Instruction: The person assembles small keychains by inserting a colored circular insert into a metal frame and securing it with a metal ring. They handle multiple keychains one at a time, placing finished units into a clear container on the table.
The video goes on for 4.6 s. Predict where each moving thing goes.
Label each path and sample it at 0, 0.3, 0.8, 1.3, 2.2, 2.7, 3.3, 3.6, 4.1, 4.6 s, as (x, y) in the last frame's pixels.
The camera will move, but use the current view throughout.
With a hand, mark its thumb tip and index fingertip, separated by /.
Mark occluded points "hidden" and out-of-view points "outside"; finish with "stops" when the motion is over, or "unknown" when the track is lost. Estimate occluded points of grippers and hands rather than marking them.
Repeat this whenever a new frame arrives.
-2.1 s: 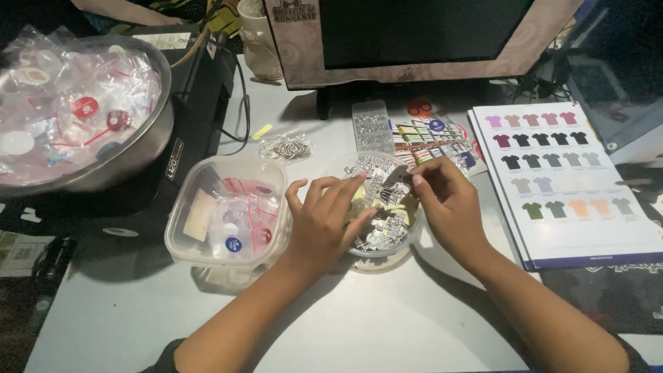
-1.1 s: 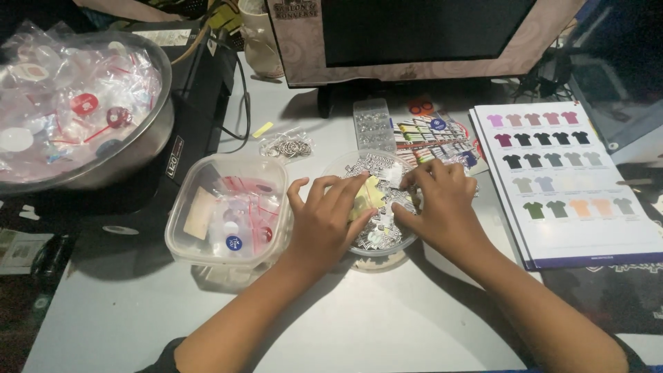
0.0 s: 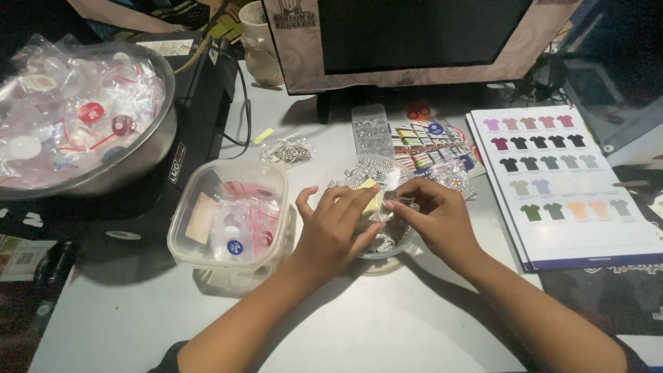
small clear zip bag with blue flower disc: (373, 210) (375, 214) (377, 214) (381, 217) (380, 220) (388, 229) (380, 222) (384, 228) (348, 212) (352, 211)
left hand: (381, 222)/(378, 187) (380, 221)/(379, 190) (380, 219)/(380, 193) (384, 223)/(383, 199) (383, 224)/(382, 198) (395, 233)/(392, 208) (392, 233)/(383, 199) (396, 236)/(390, 208) (375, 214)/(360, 179) (374, 217)/(362, 181)
right hand: (384, 210)/(389, 197) (385, 214)/(389, 207) (387, 215)/(394, 212) (385, 219)/(389, 211) (383, 217)/(397, 214) (390, 224)/(391, 214) (382, 221)/(383, 212) (386, 224)/(393, 217) (391, 202)/(392, 186) (377, 222)/(384, 214)

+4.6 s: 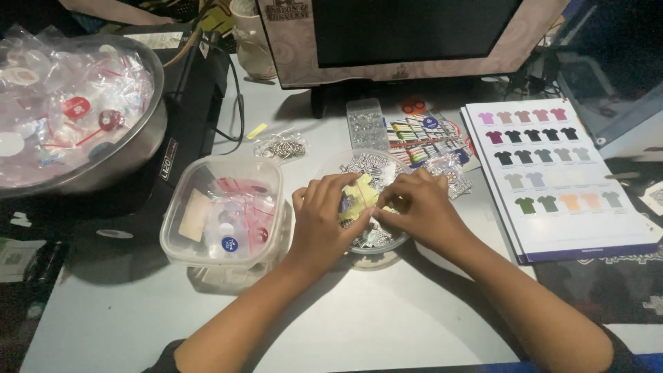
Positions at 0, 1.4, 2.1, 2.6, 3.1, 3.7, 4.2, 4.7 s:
small clear zip bag with blue flower disc: (348, 205) (359, 204) (371, 205) (372, 207) (374, 212) (377, 214) (380, 219) (373, 200)
black-and-white printed sticker: (386, 208) (378, 191) (382, 201) (390, 200) (388, 206) (390, 205) (393, 206) (399, 193)
left hand: (371, 211)/(359, 175) (375, 211)/(365, 178) (378, 212)/(376, 187) (377, 212)/(375, 185) (378, 216)/(377, 190) (382, 219)/(380, 195) (388, 225)/(383, 198) (392, 229)/(358, 170)
right hand: (373, 217)/(381, 209) (387, 197)/(385, 186) (389, 201)/(385, 191) (386, 210)/(387, 201) (388, 213)/(388, 205) (383, 212)/(382, 204) (383, 215)/(383, 206) (388, 205)/(386, 187)

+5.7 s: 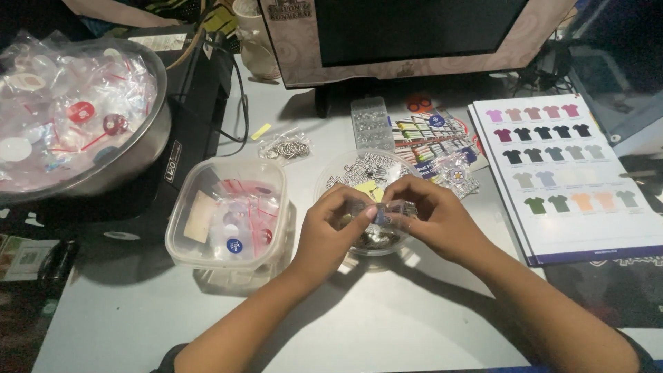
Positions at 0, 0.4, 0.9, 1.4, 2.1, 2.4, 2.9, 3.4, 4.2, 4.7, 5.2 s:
small clear zip bag with blue flower disc: (381, 214) (376, 207) (379, 212) (378, 205) (385, 206) (386, 207) (390, 204) (390, 207) (394, 203) (391, 203) (384, 214)
left hand: (377, 209)/(372, 204) (366, 201)/(364, 194) (376, 213)/(370, 195) (356, 203)/(372, 182) (369, 207)/(371, 186) (368, 209)/(372, 186) (375, 208)/(373, 210) (374, 211)/(375, 211) (373, 207)/(371, 198) (371, 209)/(368, 192) (364, 201)/(361, 193)
right hand: (386, 221)/(384, 202) (391, 205)/(381, 200) (384, 220)/(387, 212) (389, 210)/(384, 197) (395, 213)/(392, 195) (396, 215)/(394, 197) (392, 211)/(389, 198) (393, 213)/(397, 209) (390, 208)/(386, 194) (382, 215)/(384, 184) (391, 219)/(389, 200)

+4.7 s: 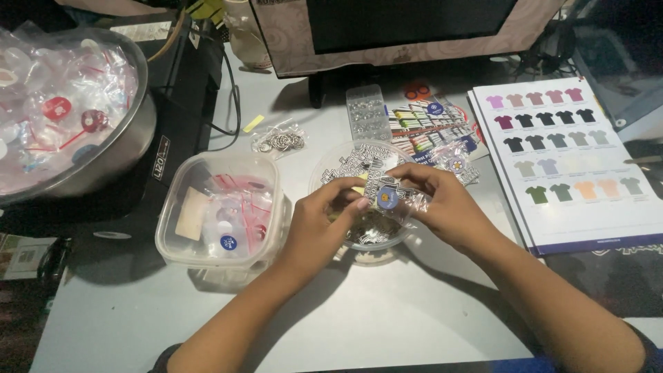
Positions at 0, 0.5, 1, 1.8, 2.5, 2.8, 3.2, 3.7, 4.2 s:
small clear zip bag with blue flower disc: (387, 197) (380, 208) (383, 208) (370, 198) (374, 200) (372, 198) (370, 206) (344, 195) (351, 198)
left hand: (366, 204)/(363, 185) (359, 195)/(356, 187) (367, 202)/(365, 195) (347, 193)/(349, 187) (358, 193)/(352, 188) (391, 223)/(362, 155) (383, 221)/(377, 188) (363, 199)/(349, 170) (371, 206)/(357, 170)
right hand: (378, 210)/(380, 177) (388, 212)/(385, 193) (387, 208)/(395, 205) (387, 207)/(382, 196) (389, 203)/(385, 194) (389, 200)/(383, 187) (383, 202)/(380, 190) (387, 208)/(388, 186) (395, 190)/(395, 180)

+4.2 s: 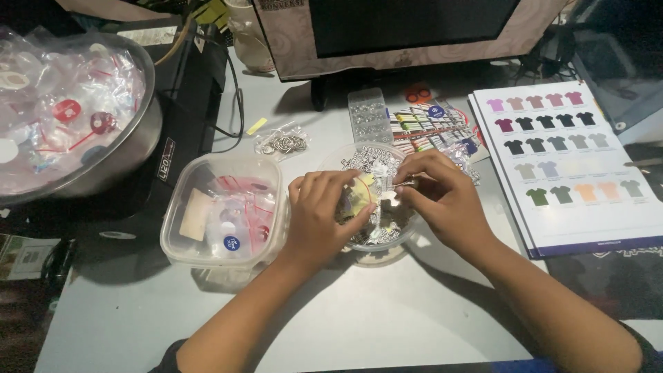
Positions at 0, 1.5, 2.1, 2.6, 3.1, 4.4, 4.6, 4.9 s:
small clear zip bag with blue flower disc: (352, 199) (373, 205) (379, 210) (382, 208) (375, 189) (377, 196) stops
black-and-white printed sticker: (405, 183) (386, 197) (393, 198) (395, 202) (390, 181) hidden hidden hidden
left hand: (372, 207)/(358, 172) (378, 210)/(372, 180) (384, 214)/(380, 186) (386, 221)/(379, 186) (366, 202)/(350, 157) (360, 196)/(357, 190) (361, 197)/(359, 191) (366, 201)/(363, 192)
right hand: (396, 191)/(396, 181) (387, 198)/(389, 188) (384, 202)/(390, 190) (383, 210)/(379, 200) (392, 191)/(394, 179) (390, 193)/(379, 182) (396, 192)/(382, 183) (394, 195)/(391, 192)

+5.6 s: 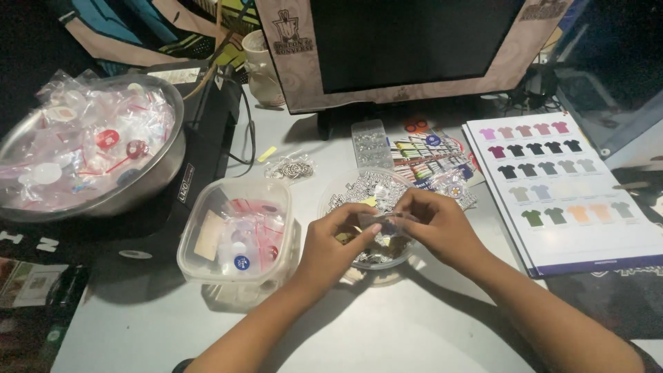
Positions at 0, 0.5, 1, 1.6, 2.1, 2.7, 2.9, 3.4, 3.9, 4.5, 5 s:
left hand: (381, 232)/(376, 216) (371, 223)/(369, 213) (371, 220)/(371, 215) (365, 218)/(357, 215) (364, 219)/(363, 213) (365, 219)/(363, 210) (367, 218)/(360, 202) (355, 209)/(354, 208) (362, 211)/(362, 209) (367, 222)/(359, 208) (367, 218)/(366, 213)
right hand: (390, 225)/(391, 218) (387, 230)/(385, 221) (390, 226)/(394, 222) (385, 229)/(378, 220) (385, 230)/(378, 220) (385, 235)/(381, 226) (388, 231)/(382, 223) (389, 219)/(384, 212) (394, 215)/(396, 217) (390, 227)/(384, 215) (398, 232)/(395, 225)

